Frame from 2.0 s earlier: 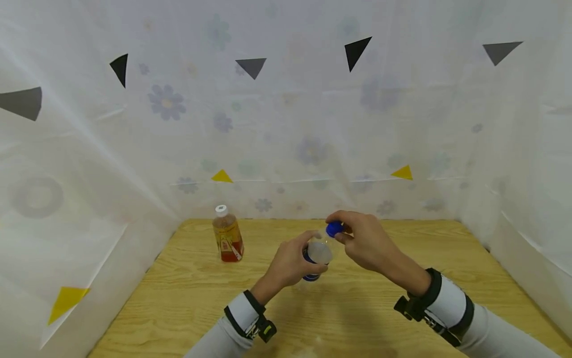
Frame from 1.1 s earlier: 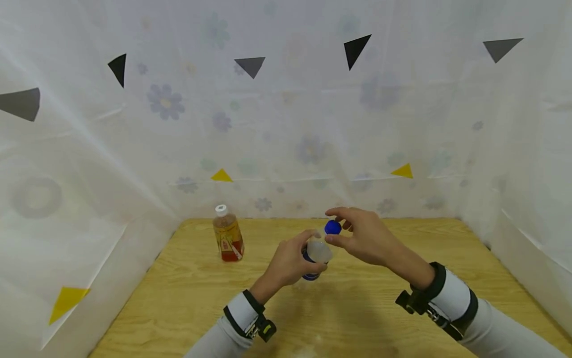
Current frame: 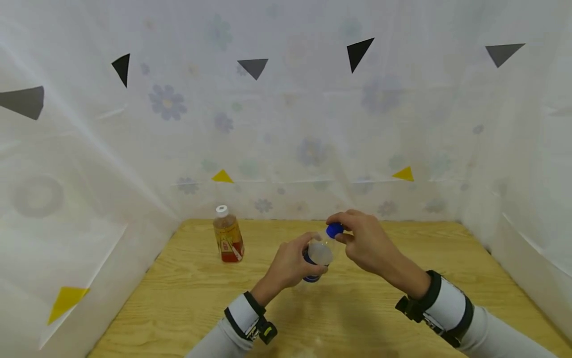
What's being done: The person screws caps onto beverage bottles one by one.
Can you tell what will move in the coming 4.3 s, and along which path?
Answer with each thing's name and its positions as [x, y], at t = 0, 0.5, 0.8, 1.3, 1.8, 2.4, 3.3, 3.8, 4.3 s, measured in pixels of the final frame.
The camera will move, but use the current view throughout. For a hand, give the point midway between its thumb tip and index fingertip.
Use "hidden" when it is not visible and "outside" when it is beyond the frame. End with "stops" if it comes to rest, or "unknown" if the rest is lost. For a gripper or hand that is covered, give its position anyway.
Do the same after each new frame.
blue bottle cap: [334, 230] [334, 230] [334, 229] [334, 230] [335, 231] [336, 232] [337, 231] [336, 230] [321, 219]
left hand: [328, 254] [327, 254] [327, 254] [327, 255] [328, 254] [327, 254] [327, 255] [327, 256] [317, 246]
right hand: [336, 232] [335, 232] [335, 232] [335, 234] [335, 234] [335, 234] [335, 233] [333, 232] [329, 223]

